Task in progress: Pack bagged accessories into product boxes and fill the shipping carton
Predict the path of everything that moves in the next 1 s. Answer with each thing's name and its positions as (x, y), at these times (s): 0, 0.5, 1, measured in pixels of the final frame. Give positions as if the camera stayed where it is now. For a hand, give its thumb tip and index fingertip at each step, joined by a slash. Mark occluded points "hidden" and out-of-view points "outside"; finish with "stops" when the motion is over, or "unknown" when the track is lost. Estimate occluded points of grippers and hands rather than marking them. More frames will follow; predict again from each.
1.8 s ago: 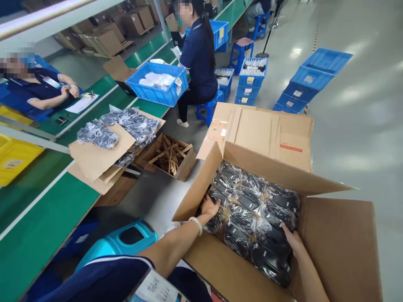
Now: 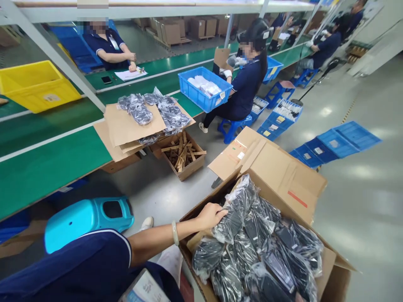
cardboard sheet of bagged black adapters: (261, 247) (185, 183) (87, 162)
left hand: (227, 211)/(219, 220) (169, 178)/(155, 192) (16, 163)/(13, 180)

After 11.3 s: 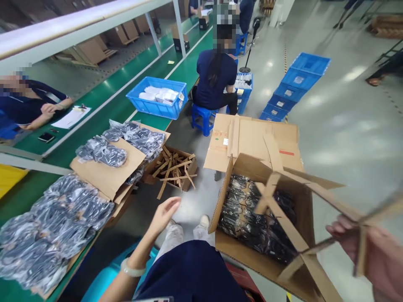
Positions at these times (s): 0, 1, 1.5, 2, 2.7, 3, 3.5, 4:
cardboard divider lattice: (318, 222) (177, 170) stops
cardboard divider strip: hidden hidden hidden (196, 173) (166, 181) stops
right hand: (364, 225)/(346, 232) (244, 208)/(242, 210) unknown

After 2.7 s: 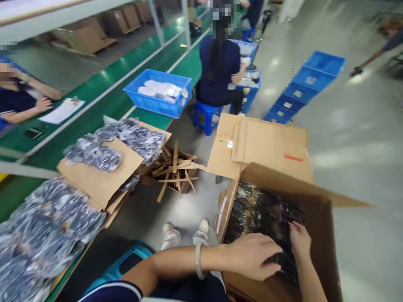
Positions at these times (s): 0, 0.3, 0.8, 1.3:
open cardboard carton: (277, 231) (283, 240) (284, 236) (284, 236)
left hand: (275, 267)/(278, 254) (227, 225)/(225, 222) unknown
right hand: (295, 222)/(296, 223) (350, 258)/(357, 259) (296, 236)/(297, 241) (295, 237)/(298, 244)

